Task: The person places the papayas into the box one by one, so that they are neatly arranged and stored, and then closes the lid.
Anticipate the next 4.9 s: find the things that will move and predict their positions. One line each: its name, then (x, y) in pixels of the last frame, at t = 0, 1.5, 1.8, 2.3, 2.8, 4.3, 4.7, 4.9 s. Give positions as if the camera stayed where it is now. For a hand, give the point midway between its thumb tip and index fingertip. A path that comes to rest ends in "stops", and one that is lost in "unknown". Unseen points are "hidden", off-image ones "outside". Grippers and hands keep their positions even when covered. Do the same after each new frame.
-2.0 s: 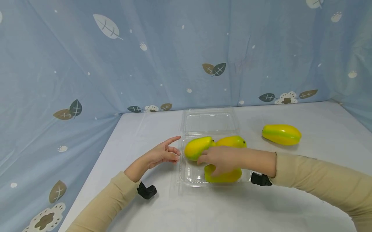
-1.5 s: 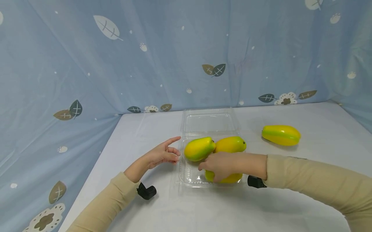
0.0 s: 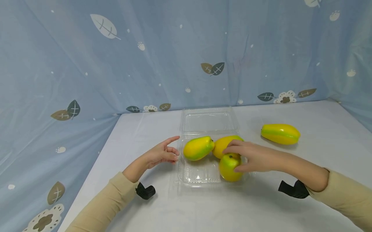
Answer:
yellow-green papaya: (280, 134) (280, 134) (280, 134) (280, 134) (277, 135) (270, 129) (262, 124) (257, 121)
right hand: (228, 164) (243, 167) (252, 154) (272, 124) (266, 132) (259, 124) (256, 118) (254, 113)

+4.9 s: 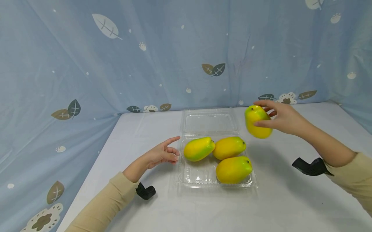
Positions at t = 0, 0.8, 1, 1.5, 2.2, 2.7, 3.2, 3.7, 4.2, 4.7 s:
yellow-green papaya: (258, 122) (228, 136) (219, 143) (203, 160) (197, 169) (198, 169) stops
right hand: (255, 114) (229, 126) (220, 134) (202, 155) (199, 168) (200, 169) (206, 170) (207, 171) (223, 147) (244, 130)

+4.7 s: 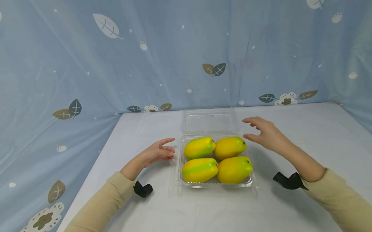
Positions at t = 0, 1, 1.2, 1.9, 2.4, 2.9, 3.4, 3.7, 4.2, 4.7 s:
clear plastic box with hinged lid: (213, 149) (213, 149) (213, 149) (212, 148) (213, 144) (213, 139) (213, 137) (213, 138) (213, 146) (215, 154)
left hand: (172, 146) (175, 130) (178, 128) (181, 128) (179, 125) (178, 121) (175, 115) (173, 114) (169, 117) (168, 128)
right hand: (244, 129) (243, 123) (242, 123) (238, 125) (238, 122) (240, 117) (243, 107) (246, 102) (256, 106) (264, 126)

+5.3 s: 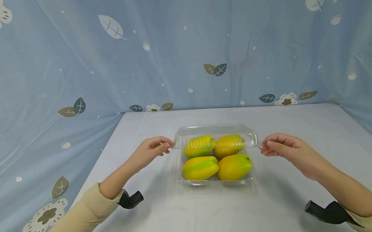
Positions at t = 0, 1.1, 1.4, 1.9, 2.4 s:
left hand: (170, 147) (175, 174) (177, 177) (177, 179) unknown
right hand: (266, 147) (258, 174) (257, 177) (257, 179) unknown

